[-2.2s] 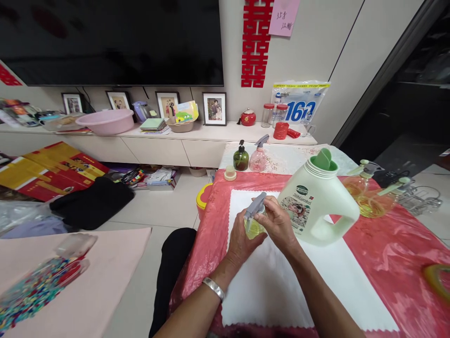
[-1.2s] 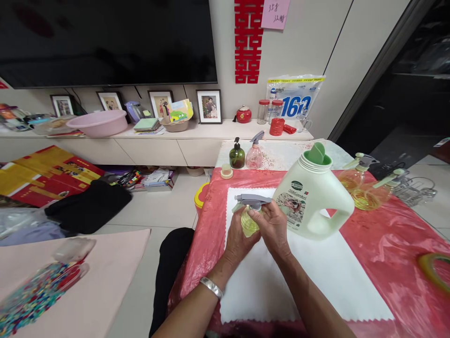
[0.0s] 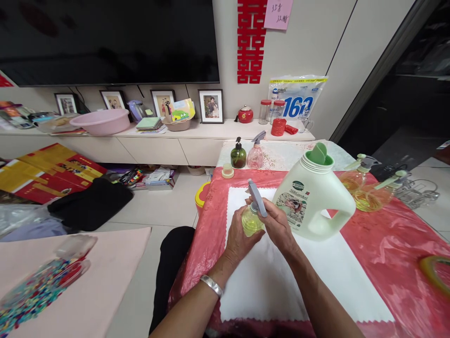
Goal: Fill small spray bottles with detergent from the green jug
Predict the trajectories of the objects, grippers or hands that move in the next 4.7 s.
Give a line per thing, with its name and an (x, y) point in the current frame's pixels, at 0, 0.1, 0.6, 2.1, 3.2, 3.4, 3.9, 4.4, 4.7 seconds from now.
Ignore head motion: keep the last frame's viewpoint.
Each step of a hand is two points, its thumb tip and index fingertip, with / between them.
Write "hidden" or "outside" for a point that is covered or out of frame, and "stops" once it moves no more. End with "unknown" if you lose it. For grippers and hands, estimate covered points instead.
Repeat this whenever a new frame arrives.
small yellow spray bottle: (251, 222) (251, 222) (250, 222) (249, 222) (249, 221) (249, 221) (253, 223) (261, 233) (260, 234)
grey spray head with green trigger: (257, 199) (256, 200) (257, 199) (258, 200) (257, 200) (258, 199) (258, 199) (277, 213) (275, 212)
left hand: (262, 229)/(247, 207) (262, 229)/(247, 208) (263, 227)/(247, 207) (263, 226)/(245, 207) (263, 227)/(245, 208) (261, 225)/(245, 208) (263, 231)/(249, 208) (271, 246)/(263, 214) (272, 247)/(262, 215)
right hand: (257, 211)/(250, 201) (257, 211)/(251, 201) (254, 211)/(248, 201) (254, 211)/(250, 211) (252, 210)/(250, 208) (249, 211)/(250, 208) (291, 226)/(286, 225) (269, 222)/(266, 196) (268, 224)/(269, 191)

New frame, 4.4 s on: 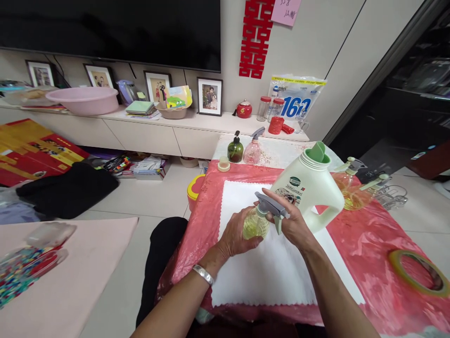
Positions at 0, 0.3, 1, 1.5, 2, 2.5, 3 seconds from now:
small yellow spray bottle: (255, 225) (254, 226) (258, 227) (324, 251) (379, 228) (362, 215) (362, 215)
grey spray head with green trigger: (271, 207) (270, 206) (278, 208) (382, 237) (422, 213) (393, 197) (398, 202)
left hand: (264, 238)/(257, 208) (264, 239)/(257, 209) (247, 221)/(244, 201) (246, 214)/(243, 206) stops
right hand: (265, 214)/(262, 190) (263, 216)/(266, 185) (268, 218)/(271, 195) (361, 239)/(367, 216) (417, 209)/(429, 205) (395, 196)/(401, 194) (392, 196)/(403, 195)

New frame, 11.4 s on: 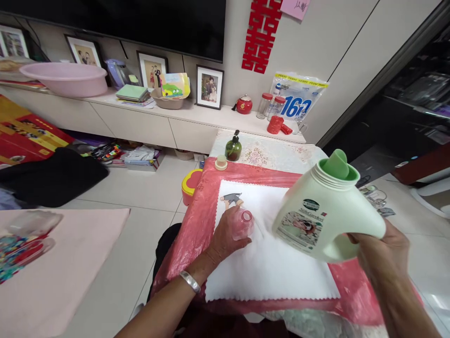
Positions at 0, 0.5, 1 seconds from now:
pale green detergent jug: (323, 214) (335, 251) (322, 253)
right hand: (351, 227)/(356, 232) (370, 251)/(363, 232) (362, 252)/(346, 234)

